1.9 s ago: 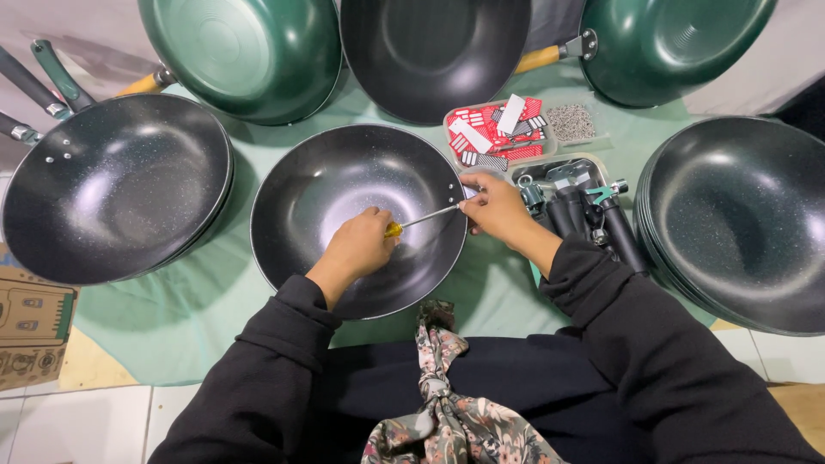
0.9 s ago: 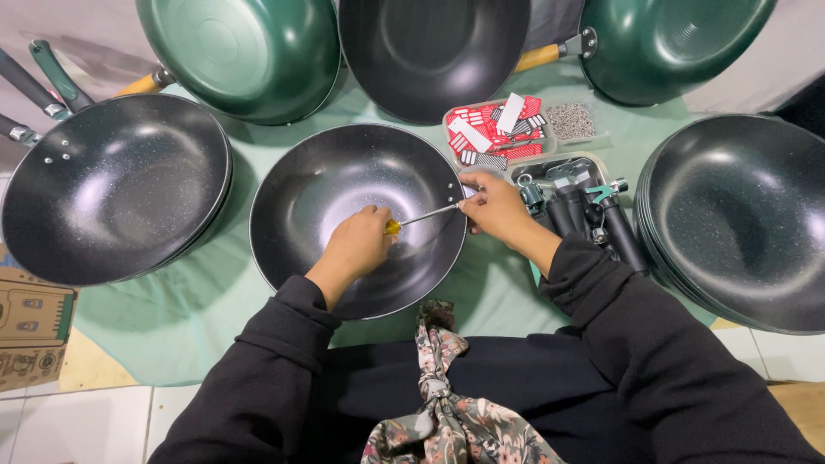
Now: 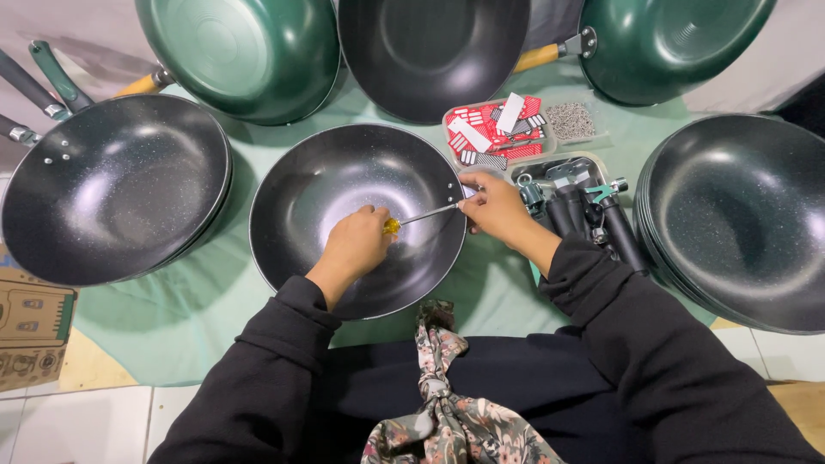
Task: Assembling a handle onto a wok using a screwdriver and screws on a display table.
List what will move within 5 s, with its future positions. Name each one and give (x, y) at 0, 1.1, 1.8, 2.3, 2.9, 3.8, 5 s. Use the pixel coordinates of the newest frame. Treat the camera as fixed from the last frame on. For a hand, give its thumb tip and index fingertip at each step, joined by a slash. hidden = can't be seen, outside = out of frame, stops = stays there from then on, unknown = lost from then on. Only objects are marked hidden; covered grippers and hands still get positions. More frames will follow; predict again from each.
yellow-handled screwdriver: (410, 219) (410, 223) (410, 219) (409, 217) (410, 215) (412, 217) (480, 250)
left hand: (388, 240)/(383, 224) (390, 244)/(385, 226) (385, 237)/(383, 219) (387, 237)/(383, 217) (386, 233)/(385, 212) (381, 223)/(385, 218) (478, 271)/(471, 247)
right hand: (463, 205)/(461, 180) (463, 205)/(461, 181) (462, 204)/(460, 179) (463, 204)/(461, 180) (462, 204)/(460, 181) (460, 203)/(458, 180) (528, 229)/(513, 206)

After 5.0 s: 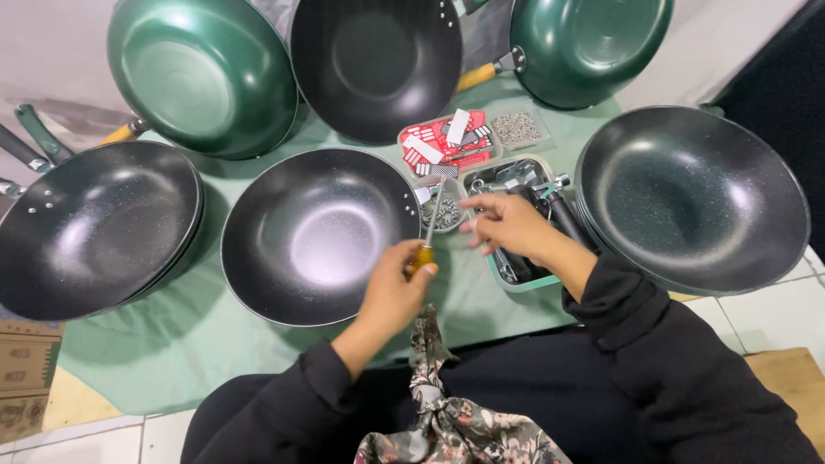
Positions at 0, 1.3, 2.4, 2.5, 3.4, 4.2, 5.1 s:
yellow-handled screwdriver: (427, 245) (466, 253) (431, 251) stops
black tubular wok handle: (526, 196) (526, 196) (456, 194) (434, 185) (373, 198) (377, 216) (377, 204)
left hand: (433, 267)/(425, 246) (476, 257)/(462, 249) (407, 250)/(399, 223) (400, 241)/(386, 213) (363, 213)/(348, 195) (391, 226)/(368, 193) (360, 209)/(373, 219)
right hand: (474, 224)/(461, 206) (479, 238)/(469, 230) (449, 203)/(453, 169) (428, 195)/(429, 159) (409, 204)/(411, 176) (378, 241)/(374, 225) (376, 212)/(386, 182)

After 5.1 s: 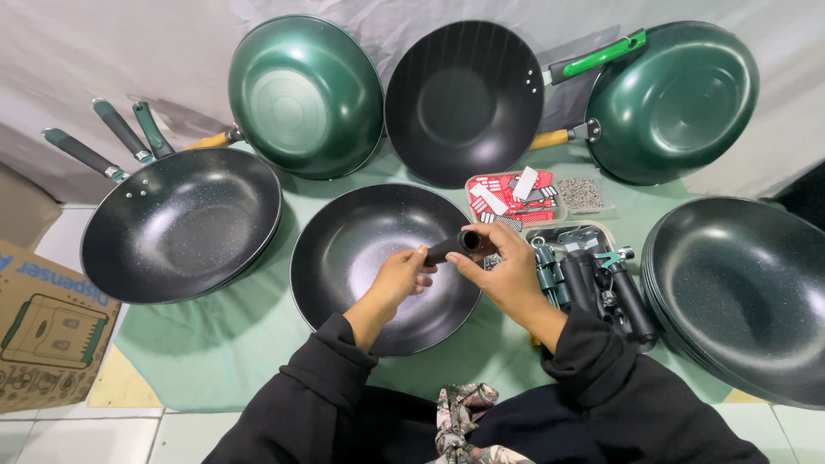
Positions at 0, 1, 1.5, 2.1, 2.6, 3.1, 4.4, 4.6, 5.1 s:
black tubular wok handle: (450, 247) (434, 245) (451, 253) (453, 251) (457, 251) (515, 226) (552, 238) stops
left hand: (423, 247)/(431, 258) (427, 239)/(409, 206) (449, 263)/(443, 213) (454, 261)/(446, 231) (459, 263)/(443, 239) (457, 261)/(447, 236) (500, 256)/(501, 236) stops
right hand: (451, 255)/(466, 228) (441, 273)/(440, 243) (443, 270)/(446, 250) (443, 270)/(457, 250) (451, 263)/(453, 240) (512, 243)/(516, 213) (550, 254)/(539, 230) (552, 251)/(541, 229) (547, 252)/(531, 233)

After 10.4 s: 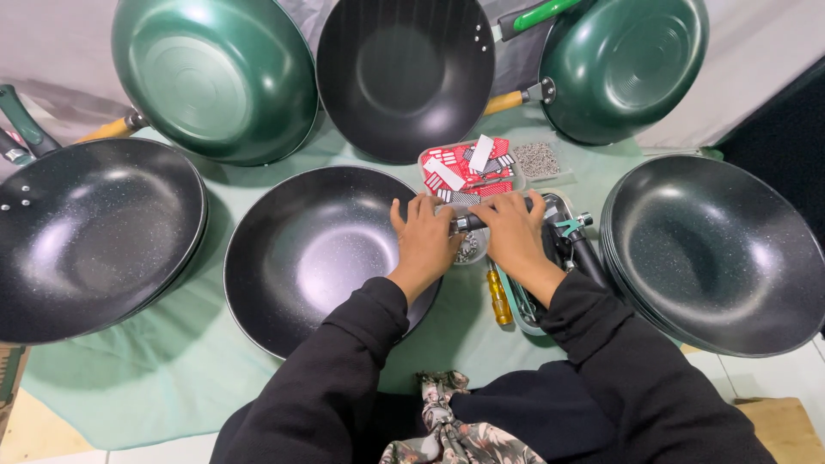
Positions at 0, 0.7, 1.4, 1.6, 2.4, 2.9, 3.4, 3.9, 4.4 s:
black tubular wok handle: (496, 215) (499, 214) (495, 214) (495, 215) (501, 240) (499, 257) (497, 256) (498, 258) (497, 246)
left hand: (460, 238)/(450, 221) (460, 239)/(451, 220) (464, 240)/(458, 216) (465, 239)/(457, 218) (462, 260)/(456, 238) (454, 269)/(455, 247) (454, 271)/(454, 249) (462, 270)/(456, 248) (462, 260)/(455, 242)
right hand: (493, 229)/(475, 212) (499, 232)/(481, 211) (494, 230)/(470, 207) (524, 213)/(502, 188) (546, 227)/(536, 226) (508, 225)/(505, 218) (494, 229)/(490, 221) (496, 231)/(489, 222) (513, 222)/(508, 217)

